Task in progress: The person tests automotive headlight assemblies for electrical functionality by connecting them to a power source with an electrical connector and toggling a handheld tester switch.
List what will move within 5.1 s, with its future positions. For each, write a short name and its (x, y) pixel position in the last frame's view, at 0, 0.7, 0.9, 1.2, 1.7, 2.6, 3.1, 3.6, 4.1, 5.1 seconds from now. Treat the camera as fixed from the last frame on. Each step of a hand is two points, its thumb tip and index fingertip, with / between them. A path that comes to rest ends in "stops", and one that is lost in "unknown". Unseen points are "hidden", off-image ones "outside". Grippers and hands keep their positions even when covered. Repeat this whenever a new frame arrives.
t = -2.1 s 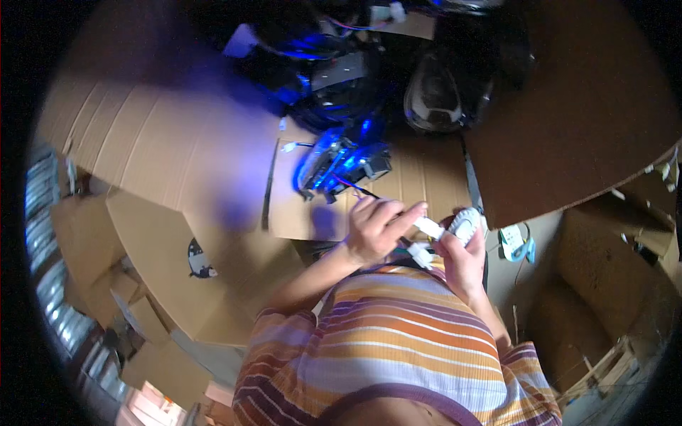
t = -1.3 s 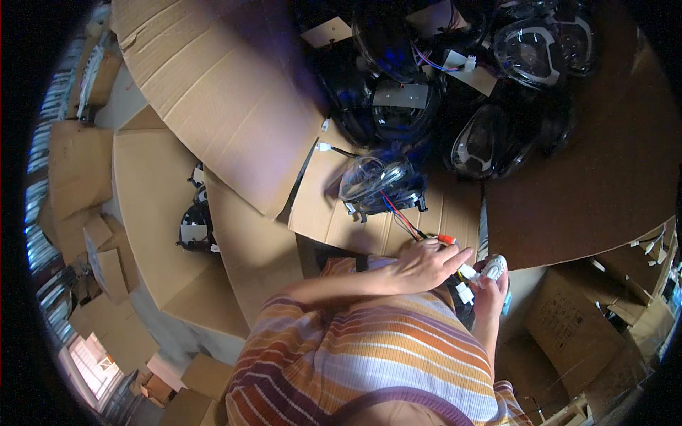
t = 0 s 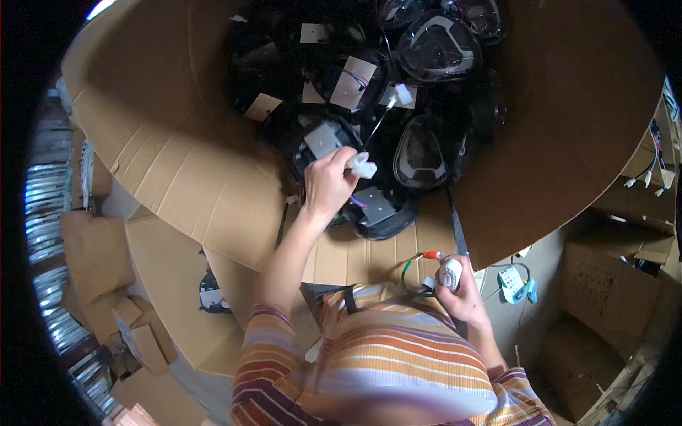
white handheld tester switch with cable: (450, 274) (458, 282) (469, 284) (469, 281) (456, 282) (468, 273) (494, 270) (474, 276) (459, 277) (471, 275)
black headlight assembly with wires: (378, 212) (345, 234) (355, 236) (359, 233) (357, 234) (361, 247) (337, 240) (311, 216) (315, 217) (395, 225)
black headlight assembly with wires: (326, 146) (358, 197) (360, 195) (361, 194) (361, 195) (360, 203) (349, 196) (349, 194) (350, 200) (330, 226)
black headlight assembly with wires: (353, 82) (353, 82) (353, 82) (353, 82) (353, 82) (353, 82) (353, 82) (353, 82) (353, 106) (366, 181)
left hand: (359, 162)/(354, 157) (401, 266)/(410, 253) (407, 274)/(422, 256) (401, 278)/(421, 261) (398, 280)/(417, 263) (376, 285)/(387, 264) (300, 138)/(318, 140) (311, 85)/(307, 102) (307, 119)/(307, 122) (386, 275)/(401, 265)
right hand: (443, 287)/(445, 265) (440, 297)/(447, 268) (448, 300)/(457, 269) (448, 299)/(458, 266) (447, 296)/(449, 269) (473, 270)/(461, 259) (508, 266)/(491, 254) (470, 278)/(467, 263) (448, 286)/(450, 268) (450, 295)/(458, 259)

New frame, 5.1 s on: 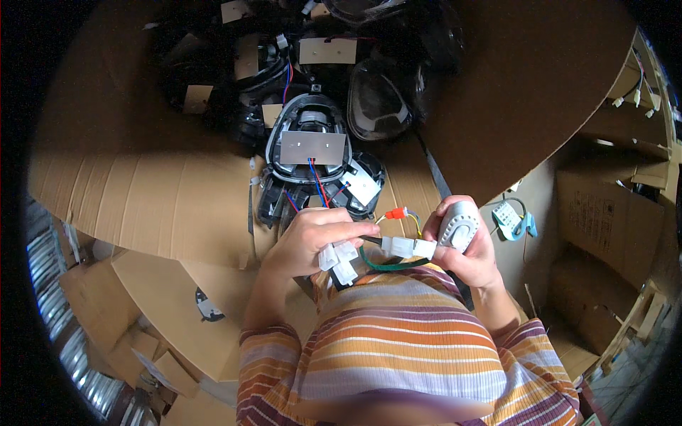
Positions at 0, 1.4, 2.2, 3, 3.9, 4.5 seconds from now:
white handheld tester switch with cable: (458, 227) (442, 220) (484, 210) (463, 219) (427, 235) (429, 226)
black headlight assembly with wires: (357, 185) (351, 185) (352, 241) (328, 170) (328, 184) (338, 185)
black headlight assembly with wires: (290, 202) (278, 201) (288, 274) (296, 178) (241, 214) (264, 214)
black headlight assembly with wires: (310, 143) (307, 140) (303, 180) (256, 186) (236, 172) (251, 173)
black headlight assembly with wires: (274, 117) (274, 117) (274, 117) (274, 117) (278, 123) (309, 130)
left hand: (360, 244)/(374, 229) (362, 236)/(374, 217) (231, 256)/(258, 274) (299, 69)/(293, 79) (311, 165)/(305, 129) (344, 228)/(354, 203)
right hand: (437, 255)/(439, 211) (432, 238)/(431, 207) (501, 203)/(477, 191) (469, 213)/(451, 205) (414, 255)/(413, 220) (409, 250)/(411, 209)

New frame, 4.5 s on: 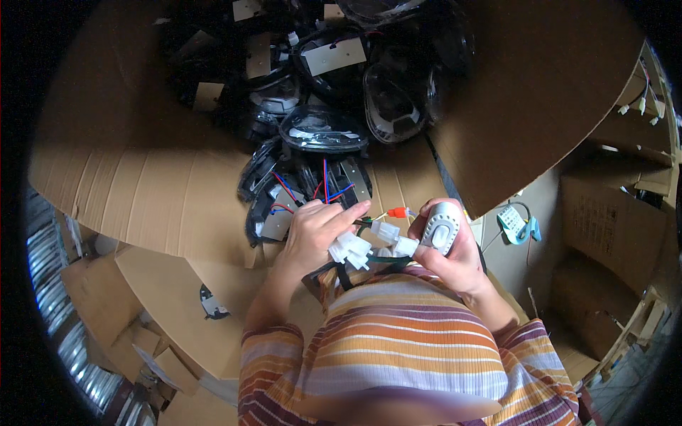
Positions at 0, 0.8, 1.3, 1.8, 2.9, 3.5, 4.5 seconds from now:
white handheld tester switch with cable: (440, 228) (433, 229) (413, 229) (478, 214) (472, 225) (447, 231) (413, 200)
black headlight assembly with wires: (350, 186) (351, 186) (348, 185) (380, 188) (350, 177) (361, 196) (366, 186)
black headlight assembly with wires: (275, 213) (276, 214) (278, 217) (302, 238) (293, 183) (268, 173) (276, 179)
black headlight assembly with wires: (262, 173) (262, 173) (263, 176) (335, 191) hidden hidden (332, 172)
black headlight assembly with wires: (323, 131) (324, 129) (321, 126) (317, 128) (311, 115) (296, 116) (303, 126)
black headlight assembly with wires: (335, 61) (335, 61) (335, 61) (335, 61) (335, 61) (321, 86) (320, 96)
left hand: (354, 229)/(366, 204) (361, 236)/(375, 212) (362, 235)/(377, 215) (260, 138)/(300, 141) (304, 80)/(298, 67) (331, 176)/(337, 156) (349, 208)/(348, 206)
right hand: (420, 252)/(423, 212) (420, 249)/(424, 212) (410, 234)/(407, 220) (485, 210)/(468, 198) (473, 222)/(464, 216) (437, 245)/(435, 223) (398, 222)/(402, 197)

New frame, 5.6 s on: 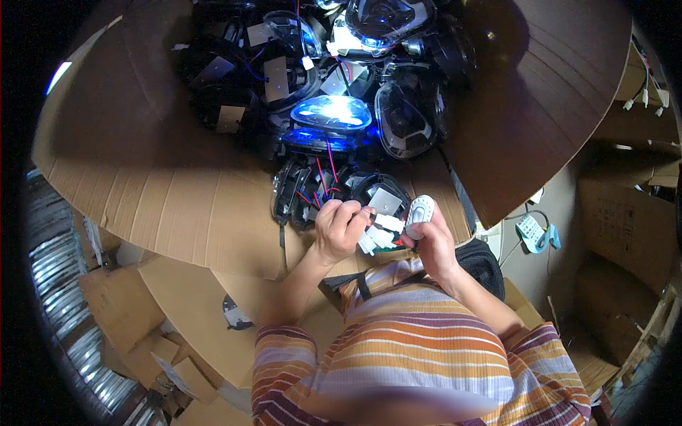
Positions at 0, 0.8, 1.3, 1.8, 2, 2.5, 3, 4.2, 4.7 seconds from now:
white handheld tester switch with cable: (420, 216) (494, 238) (449, 238) (437, 237) (430, 242) (432, 257) (427, 255) (446, 233) (444, 231)
black headlight assembly with wires: (380, 199) (379, 254) (217, 375) (229, 316) hidden hidden hidden hidden hidden
black headlight assembly with wires: (293, 192) (312, 251) (196, 362) (220, 307) hidden hidden hidden hidden hidden
black headlight assembly with wires: (346, 186) (277, 244) hidden hidden hidden hidden hidden hidden hidden
black headlight assembly with wires: (323, 142) (278, 164) (179, 341) hidden hidden hidden hidden hidden hidden
black headlight assembly with wires: (330, 114) (320, 116) (160, 312) (209, 293) (208, 289) (204, 277) (204, 277) hidden hidden
black headlight assembly with wires: hidden hidden (309, 163) (309, 163) (309, 163) (312, 164) (308, 202) (358, 201) (357, 202)
left hand: (368, 215)/(365, 216) (177, 292)/(177, 295) (108, 398)/(103, 392) (188, 299)/(178, 299) (219, 290)/(200, 284) (308, 190)/(308, 190) (336, 234)/(345, 221) (387, 247)/(391, 230) (395, 255)/(397, 241)
right hand: (415, 227)/(417, 208) (477, 256)/(481, 225) (446, 255)/(442, 230) (432, 254)/(429, 229) (427, 258)/(423, 234) (430, 271)/(424, 248) (426, 270)/(418, 245) (429, 247)/(433, 217) (441, 235)/(436, 219)

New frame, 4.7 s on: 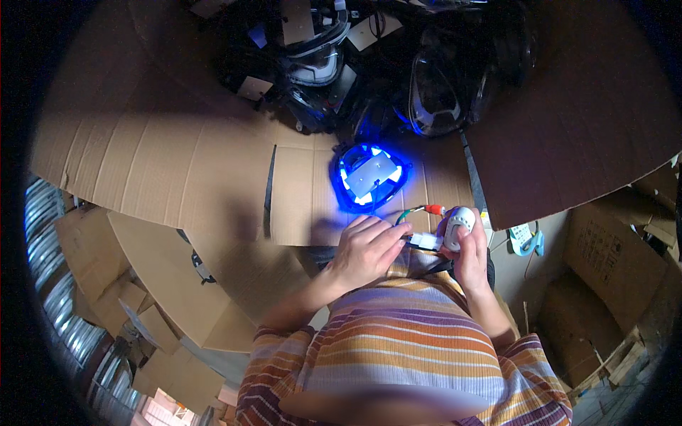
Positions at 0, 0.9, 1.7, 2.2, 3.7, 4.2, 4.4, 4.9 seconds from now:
white handheld tester switch with cable: (458, 228) (452, 234) (438, 229) (445, 224) (466, 243) (470, 249) (500, 240) (485, 241)
black headlight assembly with wires: (369, 175) (360, 162) (328, 144) hidden (351, 172) (355, 186) (342, 266) (326, 120)
black headlight assembly with wires: (373, 33) (373, 33) (379, 33) (384, 33) (400, 139) (395, 156) (356, 206) (337, 72)
left hand: (400, 242)/(406, 228) (362, 43)/(369, 53) (358, 24)/(351, 33) (382, 82)/(388, 67) (407, 249)/(420, 236) (394, 259)/(412, 238) (257, 224)/(275, 187) outside
right hand: (456, 232)/(452, 212) (442, 250)/(445, 225) (432, 249)/(440, 220) (435, 245)/(442, 214) (454, 260)/(460, 228) (472, 252)/(462, 235) (511, 243)/(487, 227) (492, 244)/(473, 230)

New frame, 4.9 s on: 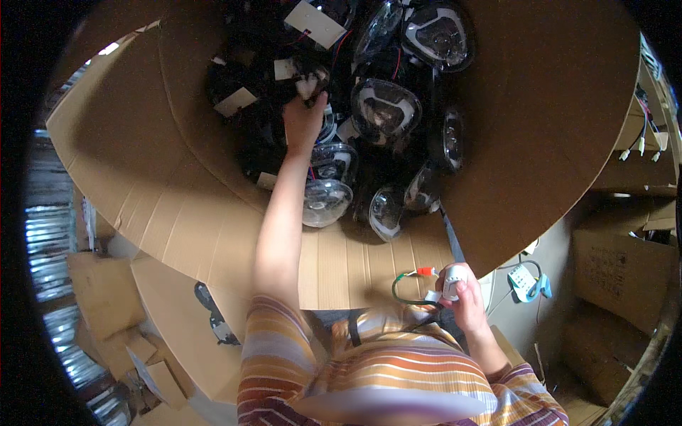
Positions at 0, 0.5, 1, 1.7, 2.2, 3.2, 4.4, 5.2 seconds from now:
white handheld tester switch with cable: (455, 282) (453, 283) (437, 293) (459, 281) (437, 287) (479, 274) (455, 268) (438, 271)
black headlight assembly with wires: (325, 202) (330, 206) (347, 255) (347, 239) (345, 245) (352, 279) (292, 212) (316, 257)
black headlight assembly with wires: (330, 164) (338, 167) (324, 222) (381, 249) (383, 260) (334, 248) (322, 210) (337, 215)
black headlight assembly with wires: (386, 111) (387, 114) (388, 164) (395, 175) (381, 210) (377, 209) (328, 170) (342, 179)
black headlight assembly with wires: (307, 126) (307, 126) (307, 126) (307, 126) (307, 126) (307, 126) (299, 124) (315, 153)
left hand: (325, 96)/(315, 96) (332, 118)/(329, 116) (339, 238)/(353, 215) (385, 279)/(385, 277) (384, 293)/(385, 292) (336, 313)/(345, 296) (295, 151)/(295, 137) (378, 272)/(391, 246)
right hand: (459, 282)/(446, 276) (455, 281)/(444, 278) (431, 309)/(429, 283) (439, 298)/(444, 268) (429, 304)/(427, 276) (490, 272)/(473, 261) (456, 269)/(446, 260) (418, 289)/(422, 261)

